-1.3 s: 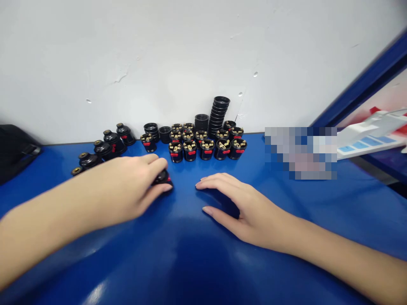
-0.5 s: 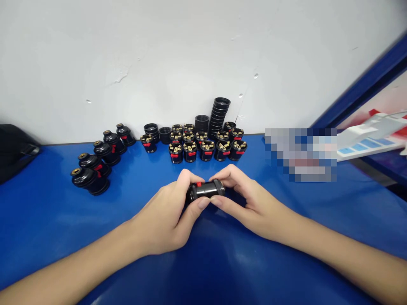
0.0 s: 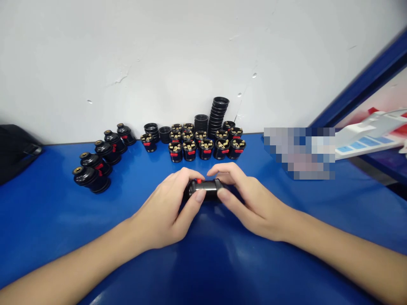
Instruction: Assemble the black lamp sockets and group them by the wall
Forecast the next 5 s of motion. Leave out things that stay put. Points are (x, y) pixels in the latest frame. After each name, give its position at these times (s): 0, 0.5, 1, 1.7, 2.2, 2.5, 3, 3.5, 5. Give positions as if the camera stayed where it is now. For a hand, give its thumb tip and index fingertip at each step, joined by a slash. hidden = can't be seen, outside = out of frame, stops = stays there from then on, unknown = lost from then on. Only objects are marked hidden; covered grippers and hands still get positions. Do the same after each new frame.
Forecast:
black lamp socket with red switch: (205, 188) (203, 187) (202, 185) (202, 184) (201, 184) (201, 185) (201, 184) (200, 182) (198, 182)
black domed socket cap: (192, 188) (191, 186) (190, 185) (189, 185) (188, 185) (188, 184) (189, 184) (187, 183) (184, 181)
left hand: (203, 193)/(205, 185) (201, 192)/(202, 181) (199, 189)/(201, 181) (200, 190)/(201, 181) (198, 189)/(200, 181) (199, 188)/(201, 179) (198, 189)/(200, 180) (197, 187)/(199, 178) (195, 182)/(196, 179)
right hand: (211, 195)/(208, 180) (216, 193)/(210, 172) (216, 191)/(209, 173) (215, 194)/(209, 169) (215, 196)/(209, 169) (213, 196)/(205, 176) (213, 194)/(204, 172) (214, 190)/(206, 174) (211, 196)/(206, 180)

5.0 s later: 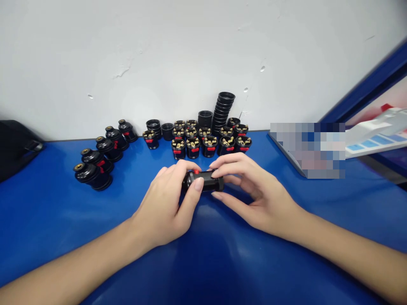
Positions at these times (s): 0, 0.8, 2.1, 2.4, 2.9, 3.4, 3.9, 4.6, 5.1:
black lamp socket with red switch: (203, 180) (203, 180) (197, 176) (192, 187) (202, 193) (201, 192) (201, 192) (201, 192) (210, 197)
black threaded ring: (220, 182) (220, 183) (227, 170) (229, 165) (223, 180) (176, 126) (167, 122) stops
black domed socket cap: (189, 179) (187, 178) (177, 177) (192, 183) (197, 185) (201, 186) (201, 186) (201, 186) (200, 192)
left hand: (200, 180)/(201, 177) (199, 174)/(200, 176) (192, 170)/(191, 173) (203, 190)/(199, 185) (203, 193)/(217, 176) (171, 135)/(177, 132) (166, 126)/(167, 125) (168, 129)/(168, 129) (225, 200)/(203, 194)
right hand: (217, 194)/(213, 178) (219, 193)/(214, 184) (226, 180)/(221, 160) (229, 176)/(230, 145) (224, 192)/(231, 149) (215, 202)/(217, 159) (214, 203)/(211, 165) (213, 205)/(209, 168) (211, 209)/(200, 191)

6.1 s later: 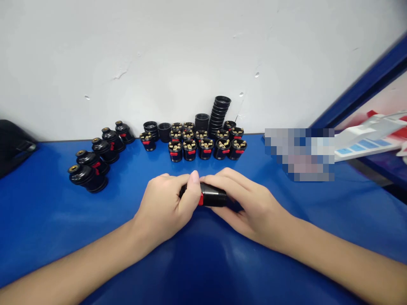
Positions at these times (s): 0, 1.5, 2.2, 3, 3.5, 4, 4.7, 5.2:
black lamp socket with red switch: (209, 195) (213, 187) (215, 186) (214, 183) (214, 185) (214, 186) (210, 183) (200, 184)
black domed socket cap: (184, 191) (192, 186) (194, 181) (158, 122) (153, 120) stops
left hand: (195, 174)/(185, 204) (202, 179)/(194, 194) (208, 181)/(203, 183) (162, 125)/(157, 120) (158, 121)/(153, 122) (155, 122)/(151, 124) (165, 116)/(160, 118) (209, 188)/(206, 182)
right hand: (209, 203)/(200, 186) (209, 197)/(205, 177) (209, 191)/(208, 180) (210, 194)/(211, 175) (210, 196)/(206, 177) (209, 196)/(206, 179) (209, 192)/(209, 177) (208, 198)/(211, 187)

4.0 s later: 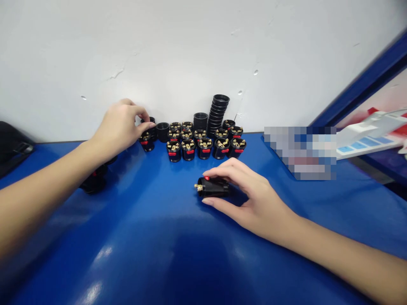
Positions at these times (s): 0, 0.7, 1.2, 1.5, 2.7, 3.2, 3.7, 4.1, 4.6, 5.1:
black lamp socket with red switch: (212, 186) (209, 184) (198, 185) (166, 179) (133, 134) stops
black lamp socket with red switch: (93, 183) (93, 183) (93, 183) (93, 183) (93, 183) (93, 183) (113, 181) (200, 188) (206, 185) (206, 189)
black threaded ring: hidden hidden hidden hidden hidden hidden hidden (214, 191) (221, 181) (221, 186)
left hand: (153, 122)/(148, 124) (161, 115)/(157, 118) (207, 188)/(204, 182) (164, 178)/(177, 177) (132, 131)/(140, 134) unknown
right hand: (207, 196)/(204, 179) (207, 193)/(207, 177) (206, 199)/(209, 188) (208, 200)/(207, 195) (208, 205)/(198, 196) (209, 207)/(198, 195) (208, 207)/(198, 196) (204, 203)/(197, 182) (212, 189)/(212, 184) (212, 196)/(212, 184)

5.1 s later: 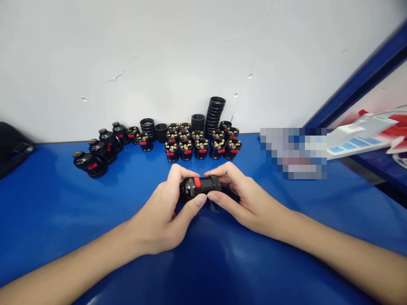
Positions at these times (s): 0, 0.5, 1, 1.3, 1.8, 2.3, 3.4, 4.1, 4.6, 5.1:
right hand: (207, 194)/(207, 183) (206, 202)/(209, 181) (211, 192)/(208, 170) (211, 193)/(206, 171) (211, 192)/(207, 172) (213, 188)/(205, 175) (212, 188)/(206, 174) stops

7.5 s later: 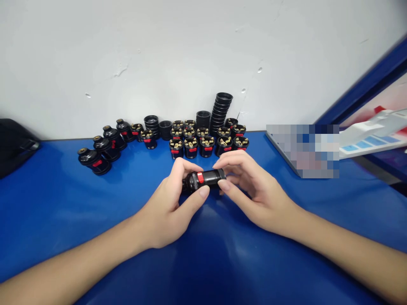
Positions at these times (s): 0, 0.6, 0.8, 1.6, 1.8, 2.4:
black lamp socket with red switch: (202, 180) (201, 178) (202, 179) (201, 178) (200, 177) (202, 189)
black threaded ring: (222, 176) (222, 178) (221, 175) (222, 177) (223, 175) (228, 167)
left hand: (209, 184)/(203, 178) (207, 182)/(201, 176) (208, 184)/(202, 177) (206, 183)/(202, 178) (205, 180)/(199, 177) (209, 200)/(210, 191)
right hand: (220, 182)/(215, 172) (217, 188)/(215, 171) (218, 183)/(214, 171) (215, 189)/(215, 169) (219, 183)/(215, 170) (226, 176)/(222, 152)

